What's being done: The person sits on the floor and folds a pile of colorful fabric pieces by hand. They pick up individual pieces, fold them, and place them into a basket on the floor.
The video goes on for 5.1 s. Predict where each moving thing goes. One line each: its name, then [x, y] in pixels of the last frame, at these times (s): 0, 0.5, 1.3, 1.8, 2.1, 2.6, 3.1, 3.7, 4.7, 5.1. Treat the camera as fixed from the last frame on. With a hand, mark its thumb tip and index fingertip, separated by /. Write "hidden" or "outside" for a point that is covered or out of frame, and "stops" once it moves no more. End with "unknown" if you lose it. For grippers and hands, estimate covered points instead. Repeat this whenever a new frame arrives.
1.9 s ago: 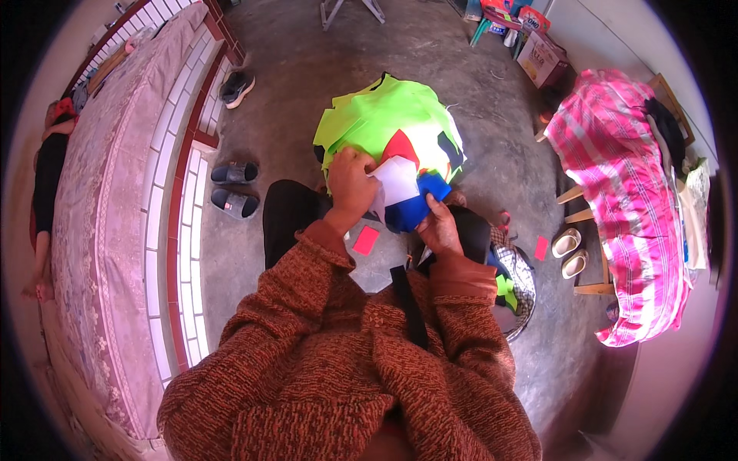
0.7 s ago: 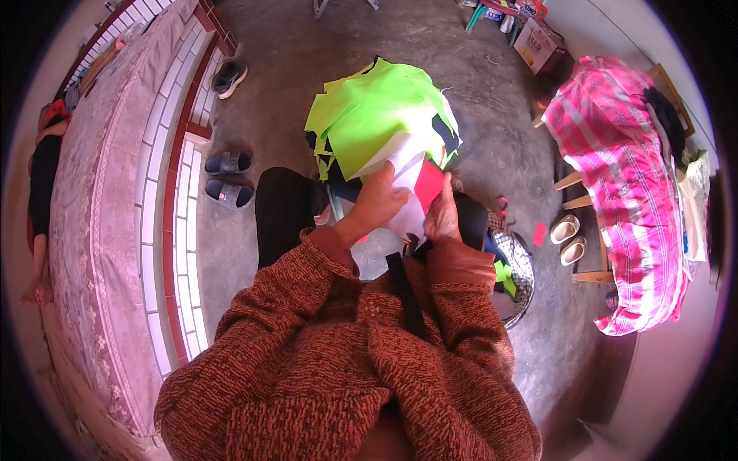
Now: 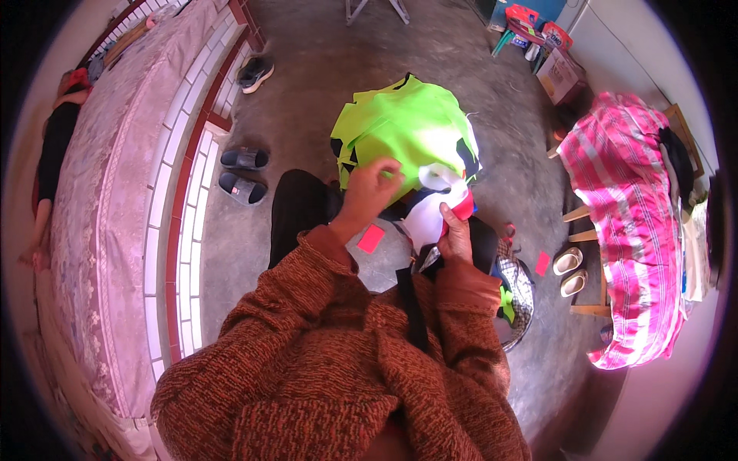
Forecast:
bunch of blue and red fabric pieces: [459, 210] [462, 206] [461, 206] [462, 206] [461, 205] [462, 206] [462, 205] [468, 203] [475, 207] [476, 207]
small neon green fabric piece: [355, 124] [356, 120] [340, 120] [365, 112] [368, 112] [367, 108] [424, 161] [436, 198] [446, 199] [444, 200]
left hand: [401, 181]/[398, 168] [348, 128]/[346, 143] [319, 116]/[316, 111] [352, 113]/[344, 109] [368, 124]/[358, 131] [362, 113]/[357, 115] [421, 168]/[417, 157] [440, 247]/[442, 238] [366, 167]/[361, 163] [364, 162]/[360, 162]
right hand: [441, 205]/[450, 189] [442, 207]/[448, 192] [443, 205]/[445, 191] [445, 205]/[447, 191] [443, 205]/[444, 192] [445, 204]/[443, 192] [446, 203]/[441, 193] [456, 206]/[442, 195] stops

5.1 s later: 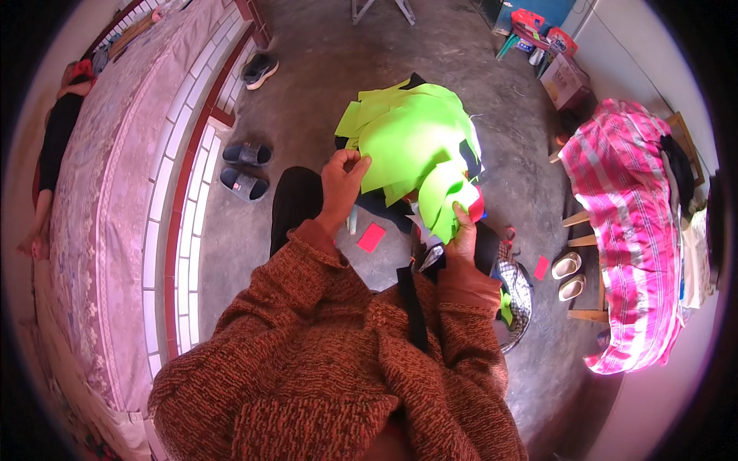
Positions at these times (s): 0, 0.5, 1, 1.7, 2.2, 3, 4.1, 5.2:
broad neon green fabric piece: [405, 142] [431, 144] [458, 199] [452, 198] [476, 213] [497, 306] stops
pointed neon green fabric piece: hidden hidden [430, 99] [430, 99] [430, 99] [430, 99] [430, 99] [448, 100]
left hand: [367, 160]/[363, 161] [418, 185]/[409, 179] [431, 242]/[429, 239] [428, 240]/[425, 236] [416, 221]/[414, 216] [403, 213]/[402, 209] [385, 127]/[381, 113] [433, 83]/[429, 85]
right hand: [456, 204]/[451, 193] [452, 205]/[451, 191] [465, 210]/[458, 193] [482, 210]/[464, 188] [484, 219]/[493, 208] [485, 325]/[490, 323] [441, 212]/[436, 210] [445, 211]/[440, 205]

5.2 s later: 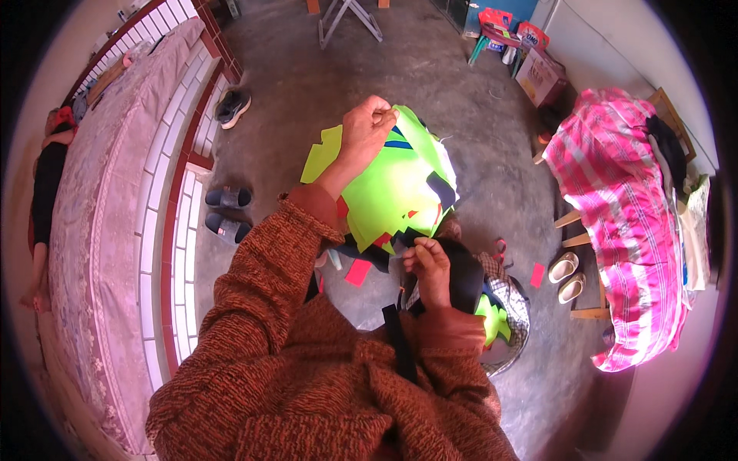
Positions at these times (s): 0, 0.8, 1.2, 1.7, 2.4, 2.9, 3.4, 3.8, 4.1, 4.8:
pointed neon green fabric piece: [411, 129] [388, 209] [412, 234] [400, 248] [395, 255] [402, 275] [401, 283] [391, 289] stops
short neon green fabric piece: hidden [357, 141] [357, 141] [357, 139] [386, 185] [404, 240] [411, 256] [408, 254] [401, 252] [402, 252]
left hand: [393, 113]/[389, 116] [393, 254]/[387, 255] [409, 292]/[401, 286] [350, 163]/[342, 149] [367, 157]/[374, 162] [378, 235]/[380, 240] [393, 266]/[385, 266] [378, 245]/[377, 233] [348, 201]/[337, 192] [346, 187]/[338, 195]
right hand: [421, 246]/[416, 241] [438, 245]/[398, 230] [431, 243]/[413, 233] [414, 250]/[410, 234] [411, 250]/[403, 237] [432, 239]/[408, 229] [434, 249]/[409, 236] [402, 263]/[402, 242] [408, 253]/[404, 237] [416, 246]/[404, 237]

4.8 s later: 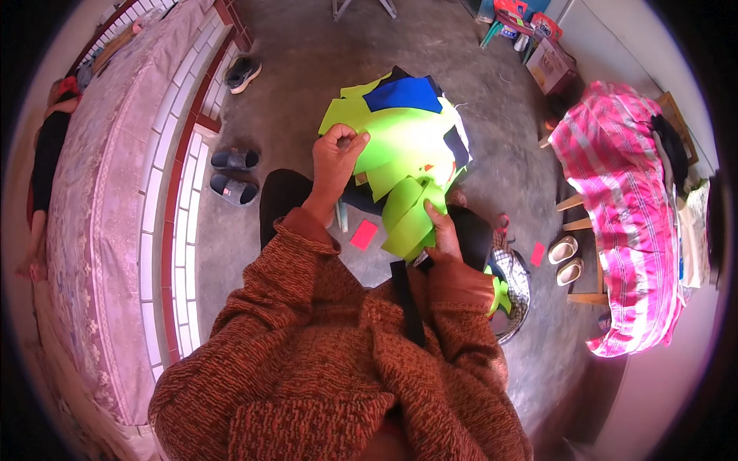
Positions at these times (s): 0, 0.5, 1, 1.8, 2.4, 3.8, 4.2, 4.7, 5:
angular neon green fabric piece: [399, 138] [439, 201] [434, 216] [421, 214] [421, 213] [421, 215] [416, 236] stops
royal blue fabric piece: [405, 95] [405, 95] [405, 95] [405, 95] [408, 96] [474, 149] [520, 205] [495, 206] [492, 210]
left hand: [367, 137]/[358, 145] [420, 235]/[414, 231] [414, 235]/[409, 232] [385, 147]/[375, 142] [384, 108]/[372, 110] [410, 154]/[439, 124] [413, 184]/[453, 150] [428, 202]/[446, 162] [423, 203]/[453, 150]
right hand: [430, 201]/[417, 194] [442, 199]/[425, 190] [470, 201]/[435, 184] [429, 211]/[424, 192] [429, 209]/[425, 193] [440, 205]/[424, 192] [445, 202]/[428, 188] [449, 197]/[429, 183] [445, 205]/[423, 194]

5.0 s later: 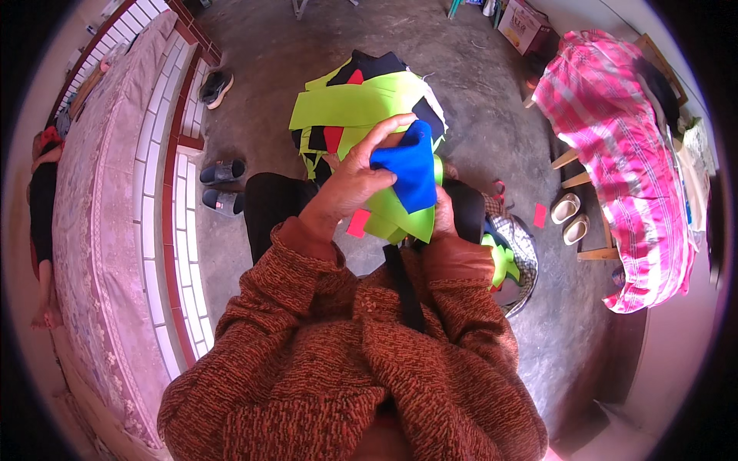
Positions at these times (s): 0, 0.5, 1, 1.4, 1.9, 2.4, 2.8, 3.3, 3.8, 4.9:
angular neon green fabric piece: [404, 214] [406, 216] [413, 215] [407, 219] [408, 220] [407, 223] [406, 222] [403, 224] [397, 227] [527, 264]
royal blue fabric piece: [408, 166] [410, 171] [401, 169] [402, 172] [401, 169] [406, 174] [405, 173] [401, 179] [393, 186] [538, 233]
left hand: [394, 180]/[414, 119] [387, 179]/[408, 120] [371, 166]/[386, 117] [369, 151]/[369, 114] [370, 147]/[374, 117] [380, 161]/[392, 129] [376, 156]/[388, 133] [393, 165]/[393, 131] [375, 157]/[386, 128] [361, 165]/[367, 147]
right hand: [427, 179]/[403, 172] [434, 175]/[408, 166] [454, 171]/[416, 158] [415, 186]/[414, 165] [419, 184]/[413, 164] [416, 188]/[410, 165] [413, 185]/[411, 164] [406, 189]/[408, 165] [399, 192]/[400, 172] [541, 247]/[535, 238]

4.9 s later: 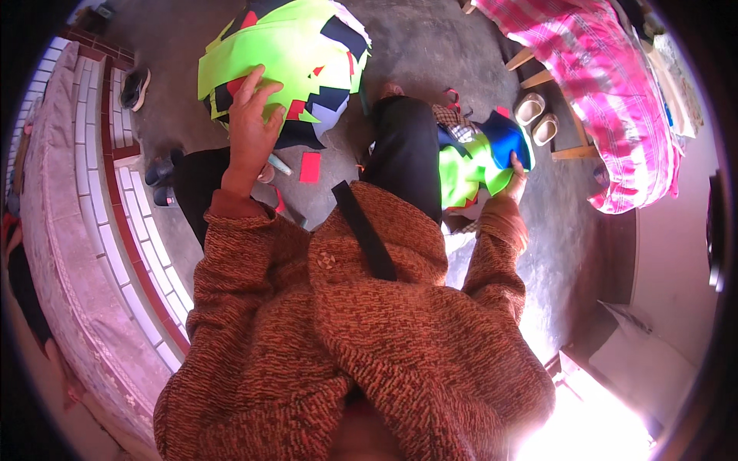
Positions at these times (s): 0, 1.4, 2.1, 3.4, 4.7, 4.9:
angular neon green fabric piece: [499, 174] [476, 197] stops
royal blue fabric piece: [505, 138] [467, 166] [467, 166] hidden hidden hidden
neon green fabric strip: [248, 55] [244, 54] [239, 58] [367, 106] stops
long neon green fabric piece: [304, 40] [304, 40] [304, 40] [304, 40] [231, 63] [213, 76]
left hand: [280, 109]/[281, 88] [291, 73]/[281, 52] [274, 64]/[265, 60] [266, 104]/[241, 91] [211, 113]/[201, 111] [188, 123]/[174, 108]
right hand: [512, 153]/[503, 144] [332, 120]/[328, 118] [361, 91]/[326, 102] [396, 85]/[378, 78] stops

